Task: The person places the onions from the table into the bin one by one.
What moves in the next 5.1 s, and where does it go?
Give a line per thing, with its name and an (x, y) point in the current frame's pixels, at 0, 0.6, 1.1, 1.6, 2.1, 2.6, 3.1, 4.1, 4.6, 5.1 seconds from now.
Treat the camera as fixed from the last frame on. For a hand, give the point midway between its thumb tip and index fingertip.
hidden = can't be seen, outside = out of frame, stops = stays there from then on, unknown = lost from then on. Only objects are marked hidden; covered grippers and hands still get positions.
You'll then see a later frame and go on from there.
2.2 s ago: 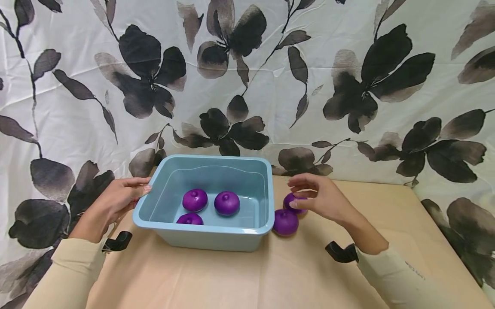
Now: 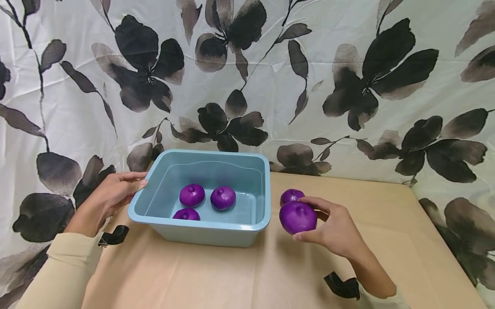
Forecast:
purple onion: (298, 218) (292, 213) (279, 205) (266, 199) (249, 197) (230, 192) (211, 188) (189, 193) (190, 198) (195, 206)
right hand: (301, 217) (296, 213) (284, 206) (271, 201) (254, 199) (237, 193) (219, 190) (198, 194) (198, 200) (204, 209)

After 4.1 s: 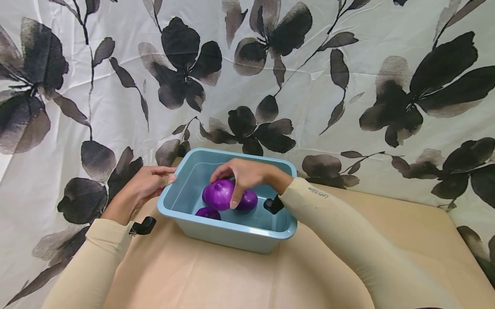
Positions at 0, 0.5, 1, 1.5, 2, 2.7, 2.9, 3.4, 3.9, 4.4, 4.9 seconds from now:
purple onion: (221, 195) (220, 200) (223, 208) (226, 212) (225, 214) (258, 224) stops
right hand: (225, 196) (224, 202) (227, 211) (231, 215) (230, 216) (264, 172) (292, 167) (323, 188) (321, 206) (320, 210) (321, 212)

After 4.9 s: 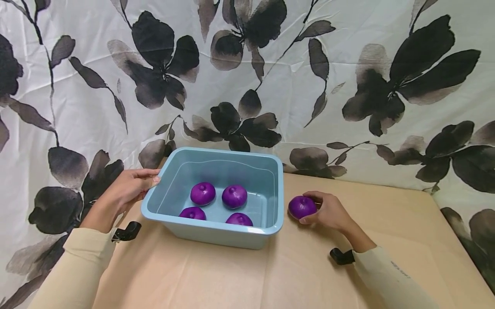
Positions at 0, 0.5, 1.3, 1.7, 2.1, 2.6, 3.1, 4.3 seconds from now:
purple onion: (302, 208) (306, 205) (302, 202) (283, 198) (267, 189) (258, 185) (253, 185) hidden
right hand: (308, 208) (311, 206) (307, 202) (290, 197) (273, 188) (263, 184) (257, 184) unknown

